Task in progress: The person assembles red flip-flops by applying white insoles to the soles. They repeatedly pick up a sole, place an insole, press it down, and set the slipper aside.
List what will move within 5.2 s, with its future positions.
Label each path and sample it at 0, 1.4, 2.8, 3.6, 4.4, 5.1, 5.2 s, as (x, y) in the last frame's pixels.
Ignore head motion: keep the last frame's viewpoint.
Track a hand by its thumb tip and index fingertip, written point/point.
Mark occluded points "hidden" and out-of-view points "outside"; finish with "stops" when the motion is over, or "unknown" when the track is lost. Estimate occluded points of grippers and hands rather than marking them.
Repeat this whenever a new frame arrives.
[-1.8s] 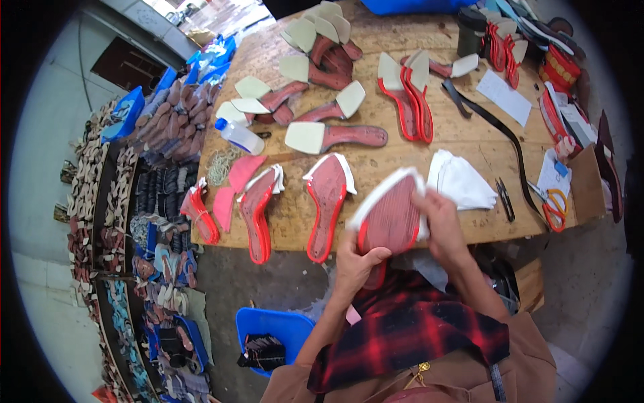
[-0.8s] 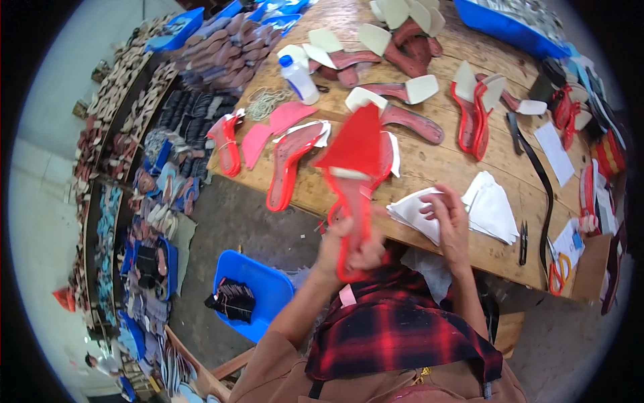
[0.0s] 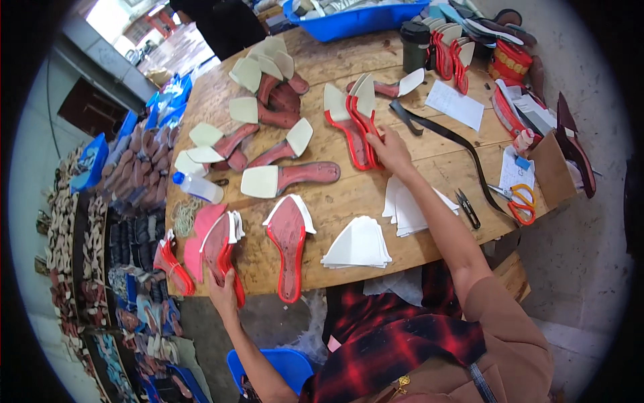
red-edged pointed sole: (364, 119) (334, 263) (345, 272) (364, 285) (362, 285) (366, 292) (370, 289)
red and white toe cover piece: (358, 244) (358, 244) (369, 257) (352, 253) (353, 254) (370, 254) (373, 251)
left hand: (230, 270)/(213, 262) (312, 249)/(324, 225) (360, 275)/(364, 263) (363, 302)/(371, 292) (361, 300)/(368, 289) (335, 278)/(361, 272) (337, 278)/(362, 271)
right hand: (369, 135)/(379, 130) (351, 277)/(351, 280) (384, 240)/(373, 238) (384, 242)/(366, 245) (383, 246)/(365, 250) (387, 258)/(372, 253) (390, 256)/(375, 251)

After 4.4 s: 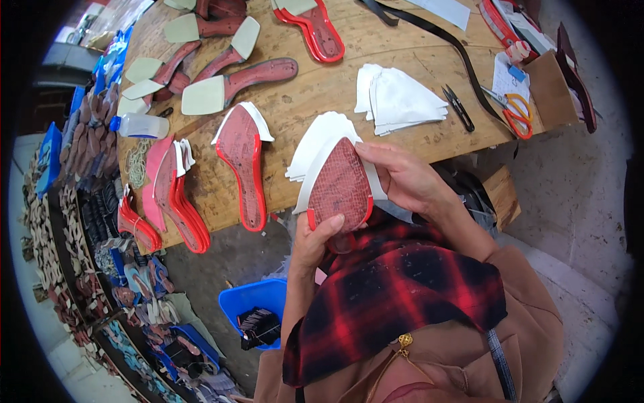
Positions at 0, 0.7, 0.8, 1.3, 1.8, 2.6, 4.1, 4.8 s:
red-edged pointed sole: (339, 197) (352, 203) (356, 199) (317, 184) (307, 190) (335, 190) (343, 202) (402, 194)
red and white toe cover piece: (324, 161) (339, 163) (342, 160) (303, 142) (289, 139) (320, 139) (326, 149) (418, 146)
left hand: (340, 218)/(347, 203) (305, 193)/(337, 182) (307, 192)/(337, 180) (335, 208)/(279, 191) (301, 193)/(340, 185) (285, 185)/(321, 167) (336, 164)/(318, 134) (376, 146)/(392, 147)
right hand: (362, 144)/(338, 151) (368, 160)/(348, 156) (372, 157)/(351, 154) (343, 133)/(322, 127) (336, 87)/(341, 57) (336, 133)/(326, 126) (345, 148)/(339, 147) (437, 124)/(421, 135)

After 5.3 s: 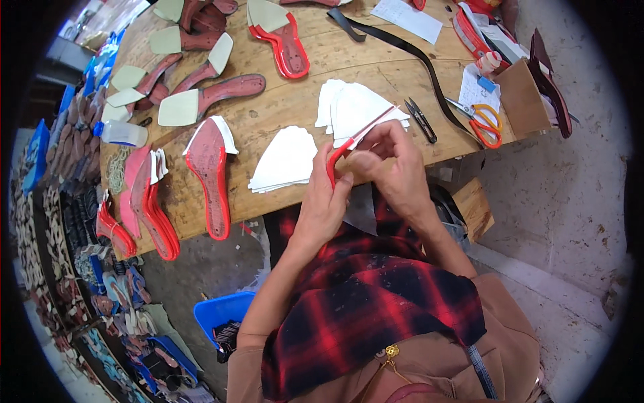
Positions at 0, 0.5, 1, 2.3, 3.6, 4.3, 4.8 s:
red-edged pointed sole: (340, 156) (332, 203) (348, 208) (324, 205) (317, 194) (333, 207) (321, 196)
red and white toe cover piece: (370, 127) (364, 149) (373, 164) (326, 156) (301, 144) (314, 158) (310, 150)
left hand: (346, 176)/(328, 148) (341, 210)/(345, 193) (351, 222)/(360, 209) (299, 157)/(317, 150) (280, 154)/(296, 150) (291, 167)/(304, 159) (325, 175)/(309, 154)
right hand: (348, 154)/(367, 142) (356, 179)/(367, 180) (378, 196)/(388, 193) (343, 154)/(330, 149) (338, 154)/(335, 159) (317, 128)/(318, 150) (316, 140)/(317, 141)

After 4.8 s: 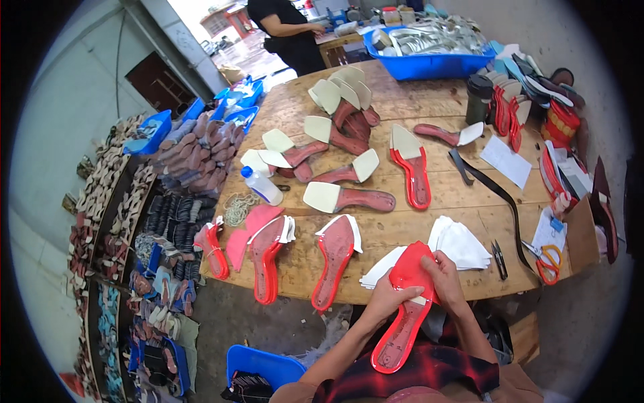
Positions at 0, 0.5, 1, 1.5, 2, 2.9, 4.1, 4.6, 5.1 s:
red-edged pointed sole: (412, 304) (411, 305) (416, 292) (414, 297) (401, 290) (399, 321) (404, 328) (407, 325) (407, 323)
red and white toe cover piece: (415, 269) (411, 270) (427, 257) (421, 259) (414, 255) (417, 283) (422, 289) (425, 285) (425, 285)
left hand: (420, 290)/(412, 271) (414, 289)/(411, 273) (405, 289)/(428, 295) (411, 296)/(424, 289) (394, 289)/(414, 289) (390, 319)/(414, 327) (396, 327)/(417, 339) (399, 326)/(417, 338) (398, 325)/(420, 335)
right hand: (422, 263)/(421, 263) (425, 258)/(420, 266) (445, 246)/(437, 254) (438, 255)/(431, 248) (443, 261)/(446, 244) (428, 331)/(424, 317) (445, 299)/(444, 295) (448, 291)/(449, 287) (453, 289)/(450, 286)

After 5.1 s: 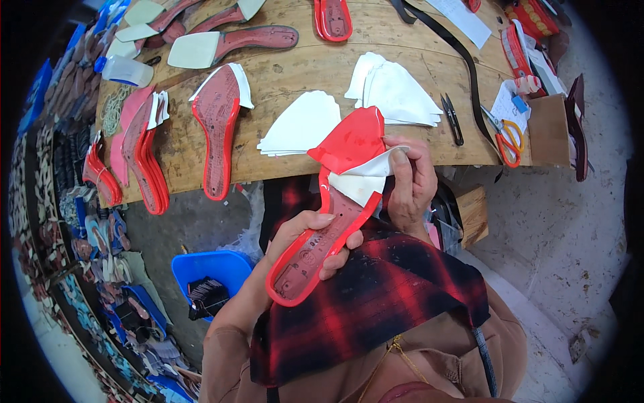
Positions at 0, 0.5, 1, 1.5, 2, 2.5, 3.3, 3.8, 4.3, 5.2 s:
red-edged pointed sole: (337, 207) (179, 290) (340, 206) (328, 202) (334, 200) (329, 153) (337, 170) outside outside (169, 9)
red and white toe cover piece: (355, 145) (320, 128) (367, 132) (348, 135) (360, 137) (322, 81) (330, 92) outside outside outside
left hand: (324, 212)/(359, 221) (322, 206)/(357, 213) (310, 198)/(346, 207) (313, 201)/(346, 212) (315, 188)/(347, 214) (326, 164)/(344, 168) (332, 176)/(349, 174) outside outside (172, 10)/(179, 10)
right hand: (399, 153)/(394, 148) (396, 153)/(390, 146) (383, 195)/(378, 184) (380, 218)/(362, 175) (371, 226)/(357, 184) (321, 112)/(328, 91) (351, 79)/(338, 95) (403, 133)/(397, 135) (391, 138)/(392, 137) (392, 134)/(392, 131)

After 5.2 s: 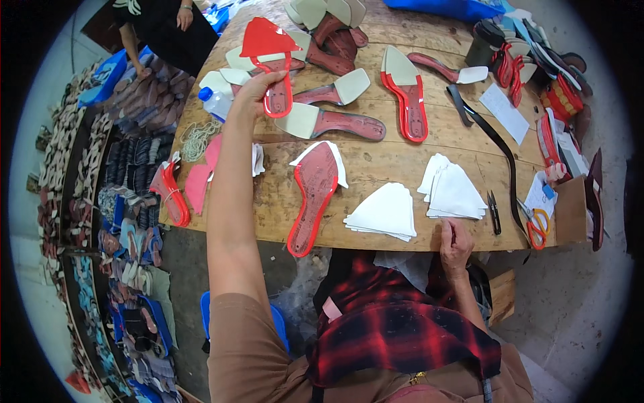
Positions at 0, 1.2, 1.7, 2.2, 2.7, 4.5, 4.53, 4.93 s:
red-edged pointed sole: (274, 69) (200, 205) (117, 105) stops
red and white toe cover piece: (266, 39) (197, 173) (103, 42) (103, 42) (103, 42) hidden hidden hidden
red-edged pointed sole: (406, 94) (406, 94) (406, 94) (407, 98) (433, 93) (367, 234) (368, 242) (364, 237)
red and white toe cover piece: (384, 212) (384, 212) (384, 212) (384, 212) (384, 212) (393, 218) (388, 218) (407, 219)
left hand: (282, 73)/(286, 75) (208, 209)/(199, 204) (364, 249)/(363, 241) (383, 252)/(383, 244) (401, 198)/(400, 187) (388, 262)/(385, 242) (387, 260)/(389, 235) (370, 244)/(378, 237)
right hand: (447, 225)/(447, 222) (443, 216)/(441, 210) (395, 228)/(396, 213) (404, 123)/(417, 106) (434, 118)/(442, 104) (422, 224)/(420, 218) (399, 251)/(397, 244) (432, 209)/(416, 204)

